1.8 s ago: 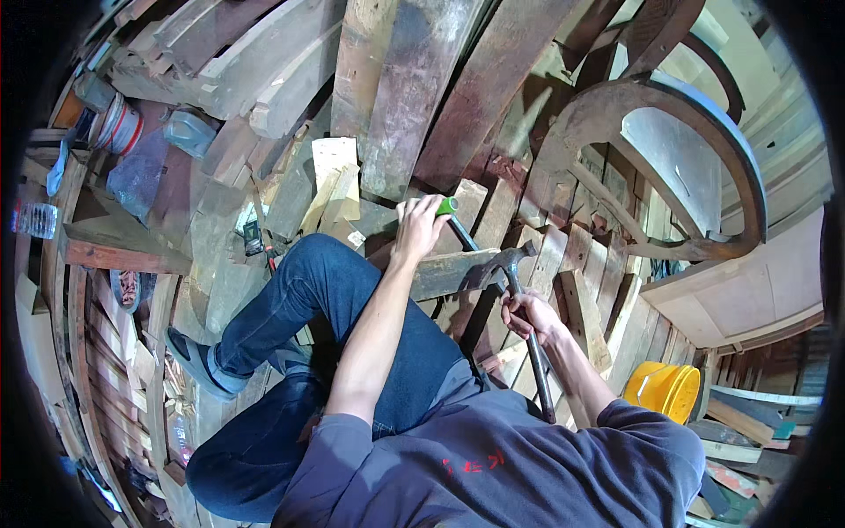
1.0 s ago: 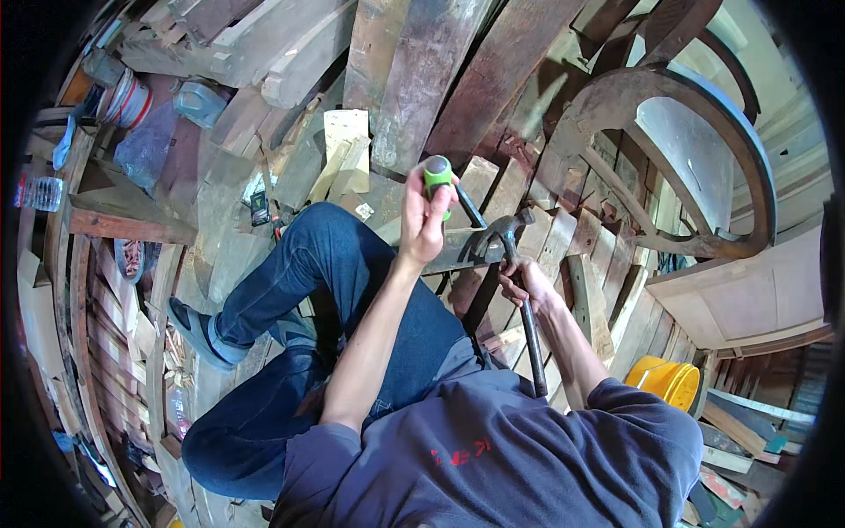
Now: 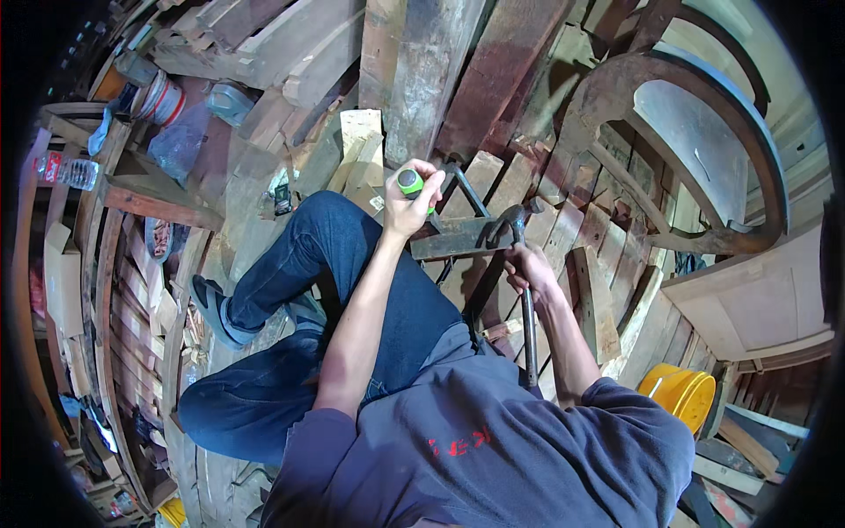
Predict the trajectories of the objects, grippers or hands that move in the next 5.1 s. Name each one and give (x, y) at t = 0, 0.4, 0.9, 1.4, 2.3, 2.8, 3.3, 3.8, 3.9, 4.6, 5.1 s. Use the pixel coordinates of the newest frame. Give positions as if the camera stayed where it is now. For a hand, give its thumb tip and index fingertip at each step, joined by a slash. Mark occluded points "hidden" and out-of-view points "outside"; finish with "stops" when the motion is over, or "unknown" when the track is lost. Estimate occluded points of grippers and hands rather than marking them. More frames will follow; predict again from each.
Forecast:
green-handled chisel: (422, 199) (395, 195) (392, 207) (375, 216) (357, 215) (359, 216) (358, 217) (357, 219) (357, 218) (354, 219) (380, 222)
claw hammer: (523, 277) (521, 268) (533, 265) (520, 274) (531, 271) (535, 261) (535, 256) (524, 267) (514, 264) (506, 256) (521, 254)
left hand: (442, 176)/(437, 180) (406, 163)/(402, 175) (399, 182)/(394, 196) (377, 195)/(376, 207) (347, 196)/(348, 207) (348, 198)/(348, 208) (348, 199)/(348, 209) (346, 199)/(348, 210) (346, 199)/(347, 210) (345, 198)/(345, 208) (385, 201)/(380, 214)
right hand: (513, 248)/(510, 255) (508, 246)/(507, 254) (524, 242)/(524, 253) (506, 253)/(507, 257) (510, 259)/(533, 240) (519, 256)/(542, 237) (521, 255)/(539, 239) (496, 248)/(519, 235) (484, 250)/(507, 230) (490, 255)/(492, 224) (504, 250)/(518, 224)

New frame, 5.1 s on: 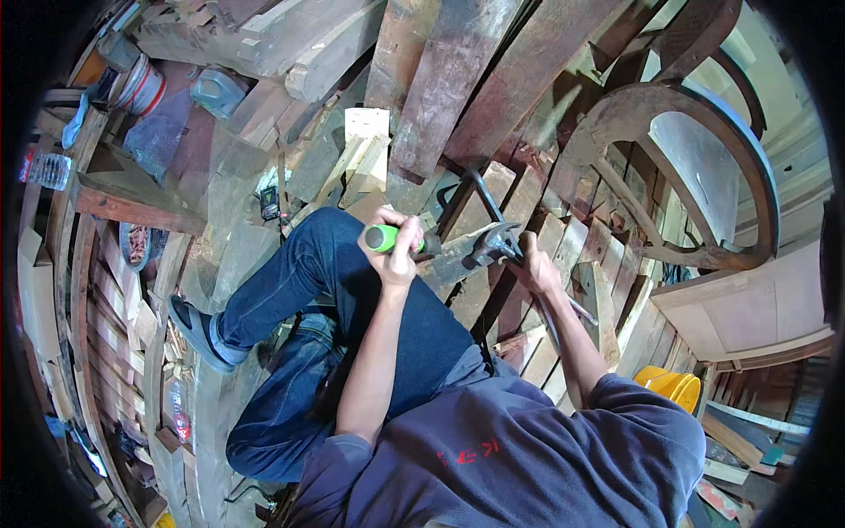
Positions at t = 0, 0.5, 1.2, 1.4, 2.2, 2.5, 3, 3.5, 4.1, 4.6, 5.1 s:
green-handled chisel: (405, 242) (430, 243) (420, 230) (437, 223) (412, 225) (436, 218) (440, 217) (450, 224) (441, 226) (396, 224) (376, 220)
claw hammer: (528, 267) (560, 254) (567, 260) (576, 244) (559, 263) (569, 236) (531, 206) (537, 218) (536, 221) (487, 229) (485, 247)
short weathered wooden block: (458, 259) (462, 278) stops
left hand: (411, 219)/(404, 232) (457, 222)/(446, 234) (451, 212)/(436, 225) (467, 208)/(450, 221) (435, 211)/(427, 216) (463, 210)/(453, 220) (467, 204)/(453, 216) (474, 215)/(461, 227) (462, 215)/(455, 227) (407, 198)/(400, 208) (376, 185)/(370, 200)
right hand: (511, 263)/(525, 237) (554, 230)/(554, 234) (562, 236)/(567, 255) (569, 221)/(573, 242) (543, 265)/(555, 277) (556, 246)/(568, 253) (526, 219)/(555, 229) (531, 231)/(557, 243) (525, 235)/(550, 245) (477, 240)/(484, 235) (479, 258)/(481, 242)

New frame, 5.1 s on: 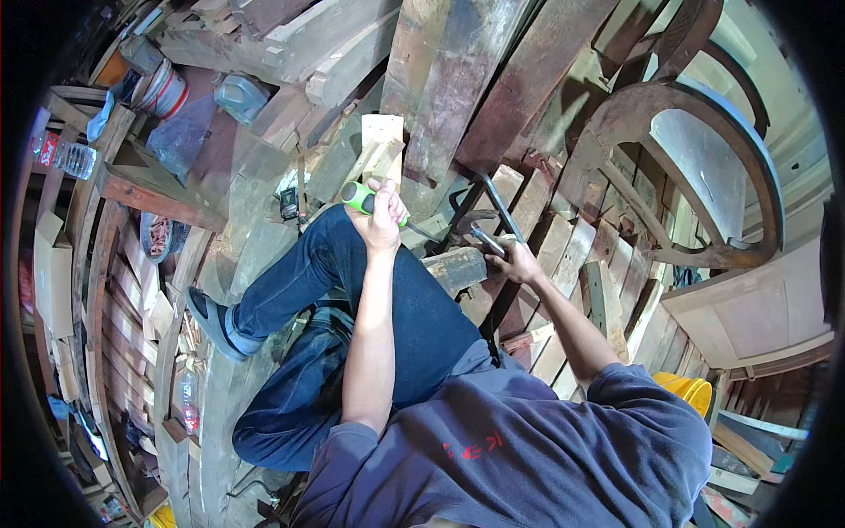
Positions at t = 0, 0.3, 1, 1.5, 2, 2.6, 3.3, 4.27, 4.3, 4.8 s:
green-handled chisel: (388, 213) (412, 218) (433, 215) (462, 218) (455, 207) (455, 209) (440, 205) stops
claw hammer: (495, 247) (500, 248) (549, 226) (547, 218) (541, 206) (523, 176) (552, 132) (515, 179) stops
left hand: (388, 181)/(383, 194) (425, 196)/(417, 203) (457, 204)/(448, 217) (486, 215)/(469, 224) (479, 206)/(466, 214) (477, 206)/(462, 216) (459, 202)/(453, 205) stops
right hand: (489, 257)/(491, 243) (492, 257)/(496, 241) (534, 223)/(542, 235) (537, 215)/(540, 229) (545, 208)/(565, 224) (530, 183)/(547, 198) (555, 141)/(566, 167) (513, 185)/(536, 191) (518, 179)/(540, 188) (519, 180)/(539, 192)

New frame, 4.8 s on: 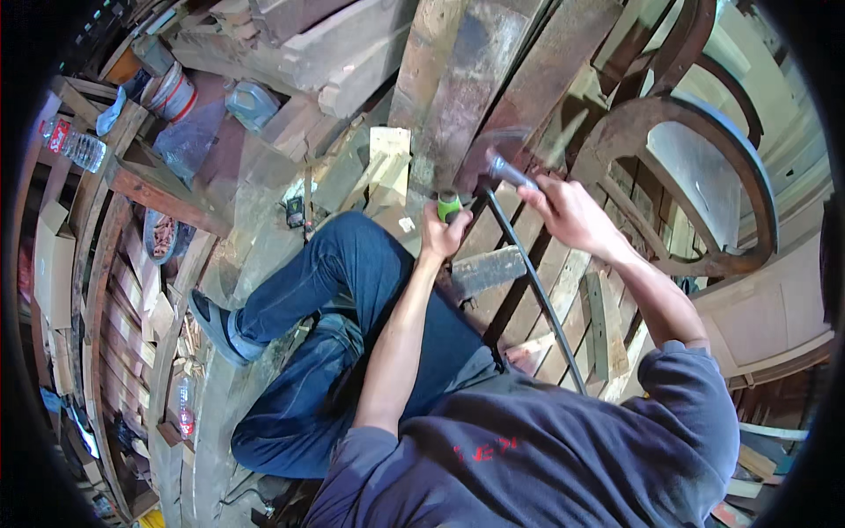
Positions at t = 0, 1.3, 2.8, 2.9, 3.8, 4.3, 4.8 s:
green-handled chisel: (448, 214) (434, 235) (451, 263) (457, 260) (473, 251) stops
claw hammer: (520, 182) (545, 243) (546, 250) (546, 245) (549, 255) (542, 252) (542, 244)
left hand: (468, 212)/(463, 216) (448, 218)/(441, 221) (479, 254)/(467, 262) (483, 253)/(471, 260) (499, 248)/(492, 244) (494, 246)/(490, 244) (492, 243)/(482, 246)
right hand: (526, 189)/(544, 200) (543, 239)/(554, 266) (544, 248)/(550, 269) (547, 246)/(554, 267) (556, 266)/(575, 268) (548, 262)/(570, 263) (545, 256)/(568, 254)

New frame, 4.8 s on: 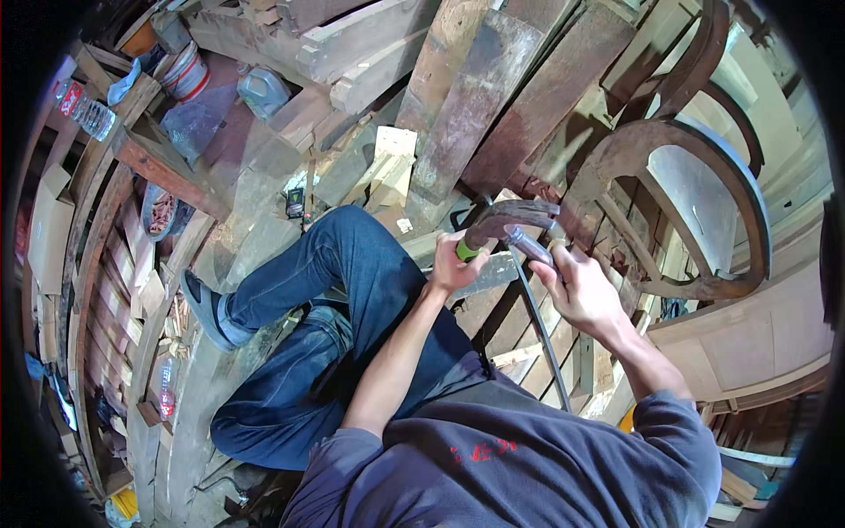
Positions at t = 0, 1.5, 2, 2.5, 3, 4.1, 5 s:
green-handled chisel: (463, 252) (384, 236) (439, 292) (487, 324) (499, 296) (487, 275) (488, 269)
claw hammer: (537, 252) (515, 264) (511, 269) (513, 270) (511, 269) (569, 265) (619, 252)
left hand: (487, 248)/(477, 251) (381, 226)/(376, 233) (464, 296)/(451, 296) (506, 336)/(498, 325) (515, 302)/(504, 293) (509, 281)/(505, 264) (510, 272)/(500, 267)
right hand: (539, 263)/(562, 264) (512, 262)/(515, 289) (507, 268)/(514, 296) (509, 271)/(517, 299) (510, 270)/(517, 295) (570, 277)/(575, 297) (599, 268)/(598, 269)

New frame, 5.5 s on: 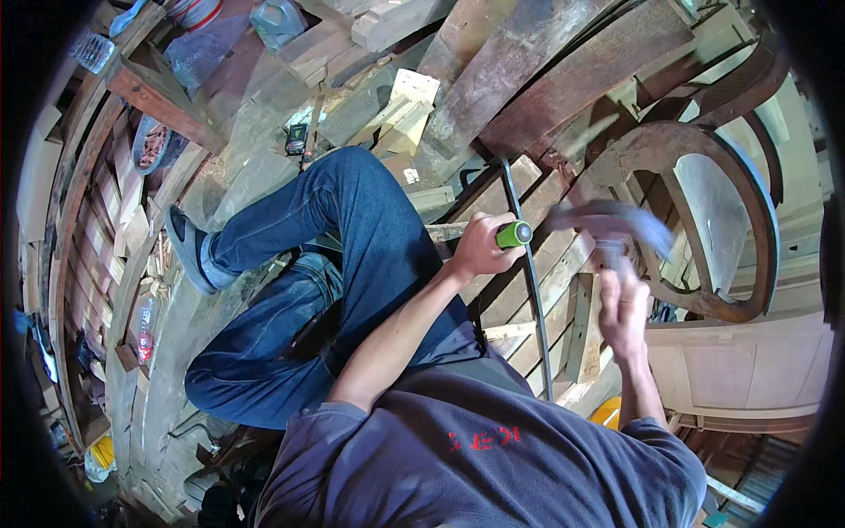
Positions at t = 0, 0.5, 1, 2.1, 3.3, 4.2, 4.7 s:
green-handled chisel: (499, 239) (507, 288) (507, 289) (503, 279) (498, 263) stops
claw hammer: (613, 263) (589, 265) (582, 266) (577, 260) (597, 289) (597, 289) (624, 290)
left hand: (522, 248)/(514, 239) (527, 303)/(521, 290) (525, 305)/(521, 290) (517, 289)/(511, 277) (519, 278)/(509, 264) (517, 269)/(508, 262) (517, 266)/(511, 260)
right hand: (603, 267)/(600, 273) (591, 245)/(582, 275) (582, 249)/(575, 276) (576, 247)/(573, 272) (595, 296)/(604, 313) (600, 301)/(603, 311) (617, 299)/(612, 312)

